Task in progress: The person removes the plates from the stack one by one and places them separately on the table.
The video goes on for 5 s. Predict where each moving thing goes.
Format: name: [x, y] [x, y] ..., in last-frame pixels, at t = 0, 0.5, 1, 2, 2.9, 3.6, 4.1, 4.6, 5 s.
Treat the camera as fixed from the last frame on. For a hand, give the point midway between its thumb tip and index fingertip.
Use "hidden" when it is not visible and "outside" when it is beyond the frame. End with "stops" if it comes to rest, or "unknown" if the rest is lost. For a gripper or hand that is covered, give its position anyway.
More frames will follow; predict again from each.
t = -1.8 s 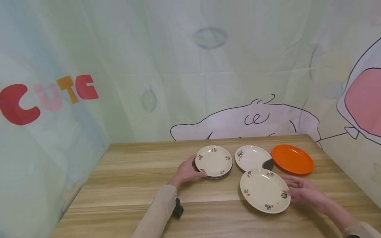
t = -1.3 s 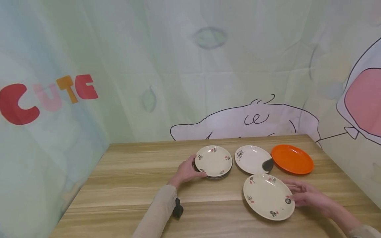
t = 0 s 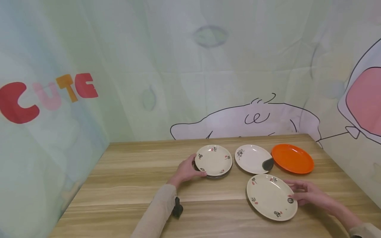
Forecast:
right hand: [277, 187] [278, 178] [262, 166] [228, 160] [223, 161] stops

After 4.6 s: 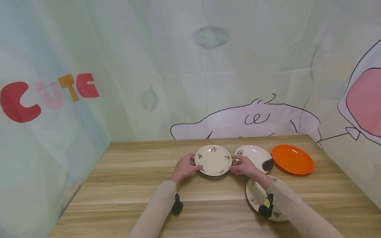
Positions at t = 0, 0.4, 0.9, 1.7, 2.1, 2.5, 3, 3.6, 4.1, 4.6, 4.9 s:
cream plate with cartoon prints: [213, 160] [213, 160] [213, 160] [213, 160] [212, 161] [211, 161] [210, 162] [203, 160] [192, 158] [177, 158] [171, 160]
left hand: [193, 160] [193, 160] [191, 160] [190, 159] [189, 159] [188, 159] [186, 159] [180, 158] [169, 156] [154, 158] [149, 160]

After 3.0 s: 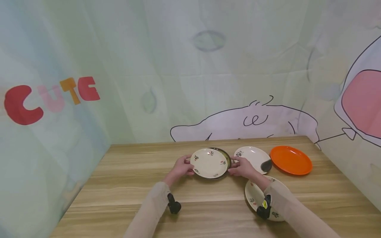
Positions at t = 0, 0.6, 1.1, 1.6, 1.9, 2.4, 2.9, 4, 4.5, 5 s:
cream plate with cartoon prints: [209, 163] [202, 161] [191, 159] [177, 160] [171, 161] [173, 163] [176, 164] stops
left hand: [185, 161] [179, 159] [169, 158] [154, 159] [149, 162] [150, 164] [153, 164] [154, 167] [151, 163] [161, 155]

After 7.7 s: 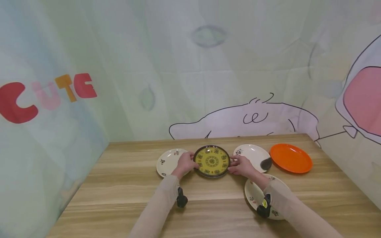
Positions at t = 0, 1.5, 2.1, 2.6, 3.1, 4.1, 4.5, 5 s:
yellow patterned plate with dark rim: [212, 161] [205, 161] [195, 157] [187, 156] [175, 155] [143, 160] [136, 161] [135, 164]
left hand: [191, 160] [184, 156] [174, 154] [166, 153] [152, 154] [120, 162] [115, 165] [113, 168]

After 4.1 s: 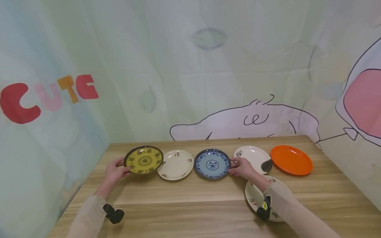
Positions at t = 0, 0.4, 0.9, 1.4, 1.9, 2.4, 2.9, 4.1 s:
yellow patterned plate with dark rim: [143, 161] [137, 161] [136, 165] [138, 166] stops
left hand: [121, 163] [116, 165] [114, 169] [116, 171] [117, 173] stops

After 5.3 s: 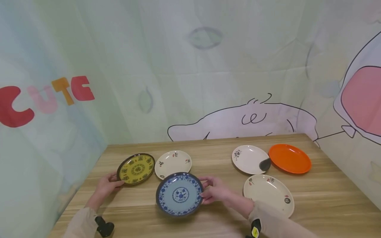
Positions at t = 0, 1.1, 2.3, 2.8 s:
blue patterned plate with dark rim: [180, 194] [171, 210] [169, 205] [169, 206]
right hand: [192, 186] [183, 198] [180, 195] [181, 194]

